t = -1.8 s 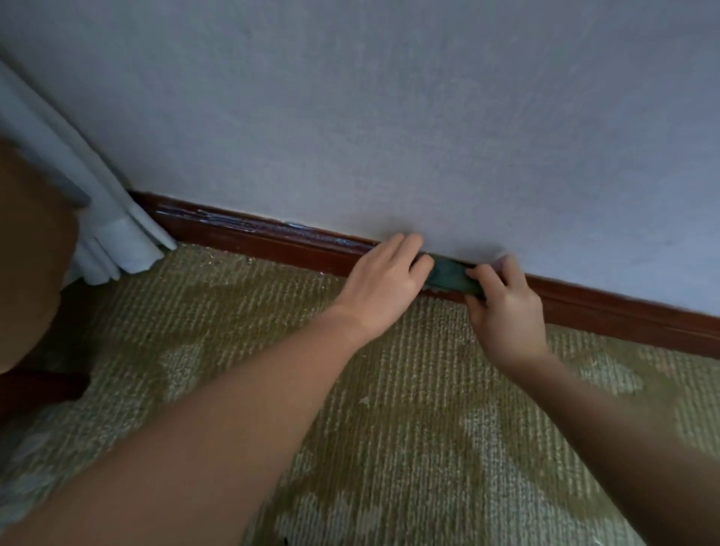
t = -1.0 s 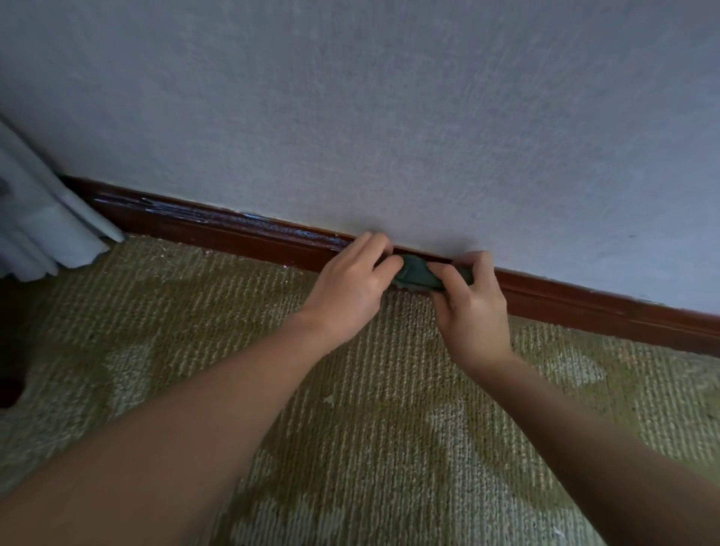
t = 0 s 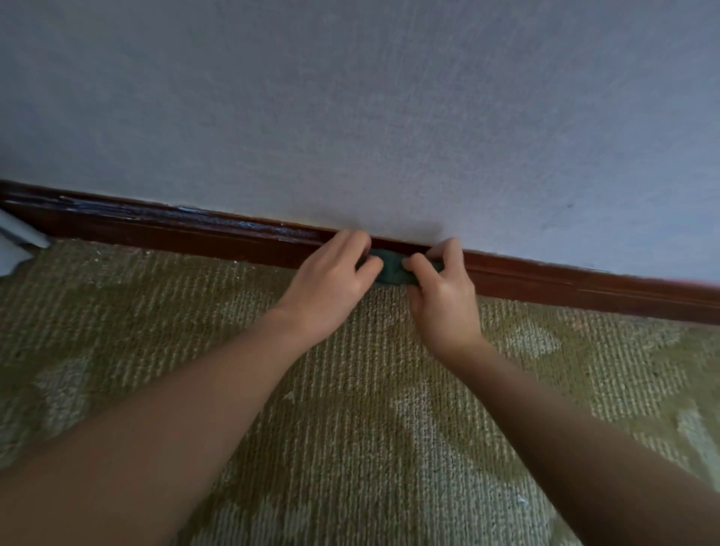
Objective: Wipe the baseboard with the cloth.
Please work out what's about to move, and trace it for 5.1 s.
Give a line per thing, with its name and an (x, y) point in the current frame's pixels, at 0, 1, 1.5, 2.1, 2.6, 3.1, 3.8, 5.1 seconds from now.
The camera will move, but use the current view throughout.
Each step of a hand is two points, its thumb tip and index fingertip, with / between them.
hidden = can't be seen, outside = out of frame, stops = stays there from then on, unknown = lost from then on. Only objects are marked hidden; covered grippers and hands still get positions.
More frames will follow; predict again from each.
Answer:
green cloth: (393, 267) (372, 256) (336, 252) (328, 249) (329, 246) (341, 256) (361, 258) (305, 248)
left hand: (369, 267)/(360, 266) (326, 266)/(334, 252) (310, 245)/(304, 238) (276, 261)/(284, 251) (289, 244)/(290, 241) (301, 262)/(298, 257) (315, 257)/(327, 258) (259, 246)/(274, 238)
right hand: (418, 289)/(411, 275) (396, 269)/(391, 246) (361, 267)/(358, 246) (353, 262)/(353, 240) (355, 261)/(351, 241) (369, 274)/(362, 252) (397, 285)/(384, 260) (344, 275)/(331, 251)

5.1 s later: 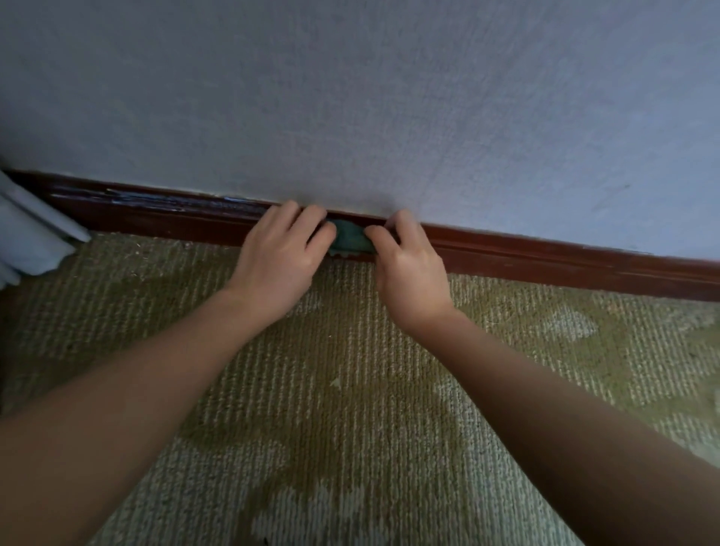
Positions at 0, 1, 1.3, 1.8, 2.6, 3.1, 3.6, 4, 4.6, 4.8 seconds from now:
green cloth: (350, 236) (361, 238) (349, 238) (335, 233) (312, 226) (329, 234) (332, 235) (333, 255) (332, 235) (347, 238)
left hand: (307, 235)/(319, 227) (314, 230)/(328, 229) (302, 233)/(315, 226) (276, 240)/(293, 226) (262, 224)/(273, 221) (280, 229)/(292, 228) (280, 237)/(296, 232) (278, 258)/(294, 243) (285, 234)/(294, 232) (303, 233)/(312, 237)
right hand: (387, 262)/(374, 239) (393, 252)/(385, 230) (383, 255)/(373, 229) (371, 248)/(362, 223) (346, 241)/(336, 219) (368, 254)/(358, 232) (372, 256)/(362, 239) (363, 279)/(359, 256) (368, 258)/(356, 235) (384, 257)/(374, 238)

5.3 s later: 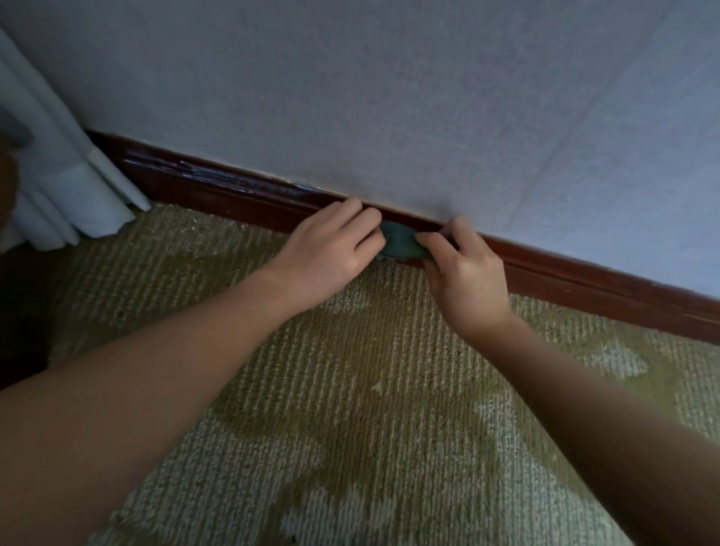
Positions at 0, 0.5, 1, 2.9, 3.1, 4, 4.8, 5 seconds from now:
green cloth: (401, 241) (425, 250) (443, 252) (316, 217) (321, 219) (360, 228) (358, 226) (354, 228)
left hand: (359, 224)/(362, 234) (385, 240)/(380, 249) (402, 240)/(405, 244) (287, 195)/(285, 193) (279, 210)/(286, 204) (322, 223)/(325, 216) (317, 220)/(322, 214) (331, 216)/(324, 206)
right hand: (434, 259)/(426, 242) (458, 268)/(451, 249) (474, 274)/(467, 249) (357, 245)/(348, 224) (366, 251)/(354, 223) (403, 257)/(393, 234) (391, 248)/(385, 231) (391, 249)/(384, 237)

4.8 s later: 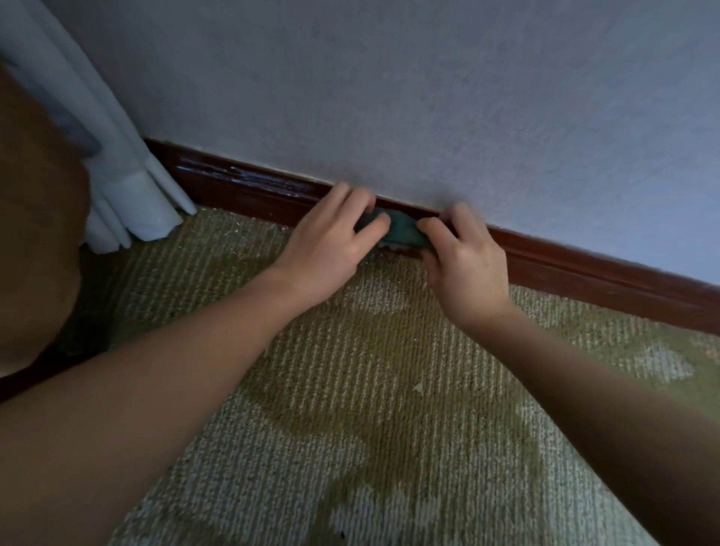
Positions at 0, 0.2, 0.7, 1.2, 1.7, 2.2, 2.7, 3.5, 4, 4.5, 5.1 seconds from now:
green cloth: (402, 229) (398, 230) (408, 235) (393, 233) (358, 230) (321, 213) (343, 221) (330, 216) (331, 216) (331, 215) (336, 219)
left hand: (363, 223)/(365, 216) (378, 219)/(367, 208) (383, 216)/(374, 225) (356, 224)/(358, 226) (331, 215)/(331, 220) (278, 202)/(292, 195) (306, 203)/(316, 208) (264, 232)/(285, 218) (286, 215)/(294, 209) (284, 242)/(291, 208) (289, 208)/(307, 202)
right hand: (434, 249)/(428, 233) (433, 250)/(427, 239) (435, 249)/(426, 230) (424, 252)/(416, 241) (404, 261)/(391, 240) (358, 233)/(352, 218) (380, 250)/(371, 232) (377, 251)/(364, 235) (366, 230)/(352, 217) (363, 235)/(357, 221) (368, 246)/(367, 231)

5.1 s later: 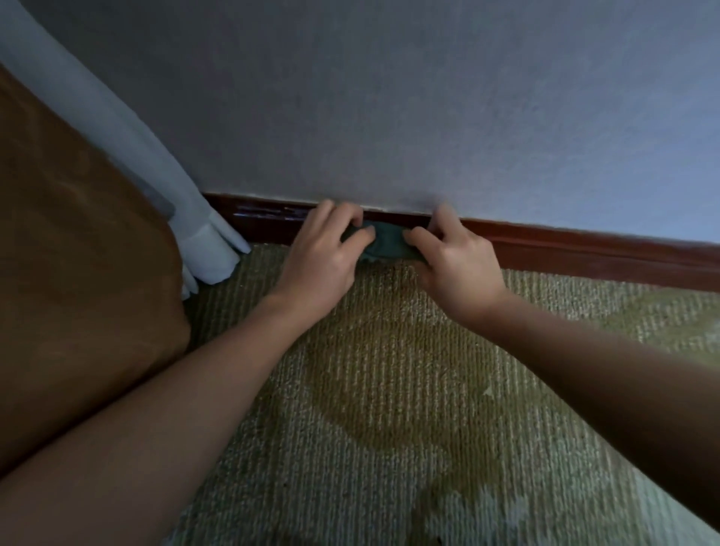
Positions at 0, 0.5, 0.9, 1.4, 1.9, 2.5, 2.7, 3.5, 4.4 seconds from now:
green cloth: (388, 241) (365, 227) (360, 228) (351, 234) (362, 236) (359, 236) (381, 236) (340, 233) (340, 237)
left hand: (343, 238)/(358, 229) (320, 237)/(332, 218) (316, 242)/(331, 221) (307, 248)/(323, 225) (319, 243)/(332, 232) (315, 244)/(324, 237) (345, 239)/(348, 236) (311, 233)/(310, 224) (304, 234)/(310, 233)
right hand: (421, 262)/(419, 248) (395, 245)/(392, 233) (395, 245)/(390, 231) (396, 257)/(387, 233) (392, 253)/(388, 234) (407, 262)/(396, 242) (421, 259)/(409, 241) (378, 255)/(369, 241) (382, 259)/(372, 243)

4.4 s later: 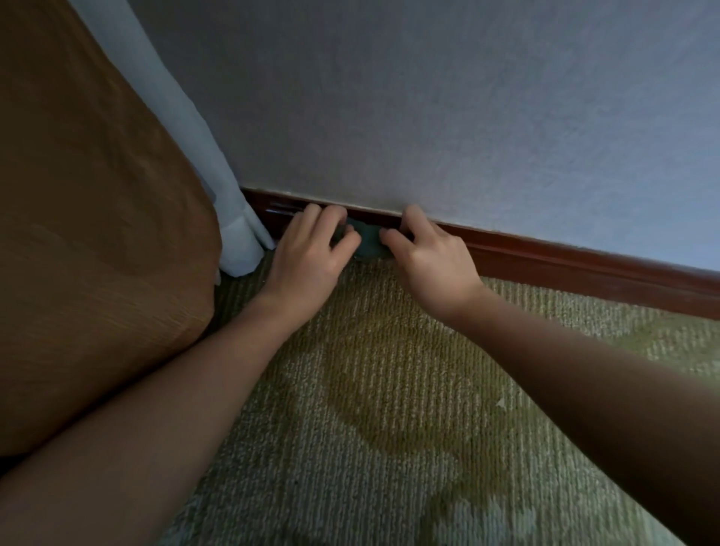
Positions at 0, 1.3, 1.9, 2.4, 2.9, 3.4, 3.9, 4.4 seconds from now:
green cloth: (369, 241) (335, 230) (297, 229) (284, 222) (308, 226) (283, 220) (291, 226) (319, 230)
left hand: (336, 234)/(340, 234) (290, 240)/(309, 221) (255, 247)/(277, 229) (255, 240)/(274, 221) (266, 235)/(285, 212) (250, 242)/(267, 216) (259, 243)/(273, 219) (279, 250)/(296, 223)
right hand: (406, 265)/(399, 249) (379, 258)/(371, 237) (344, 253)/(336, 237) (330, 248)/(321, 229) (354, 252)/(345, 234) (332, 241)/(322, 226) (327, 230)/(314, 213) (359, 258)/(351, 238)

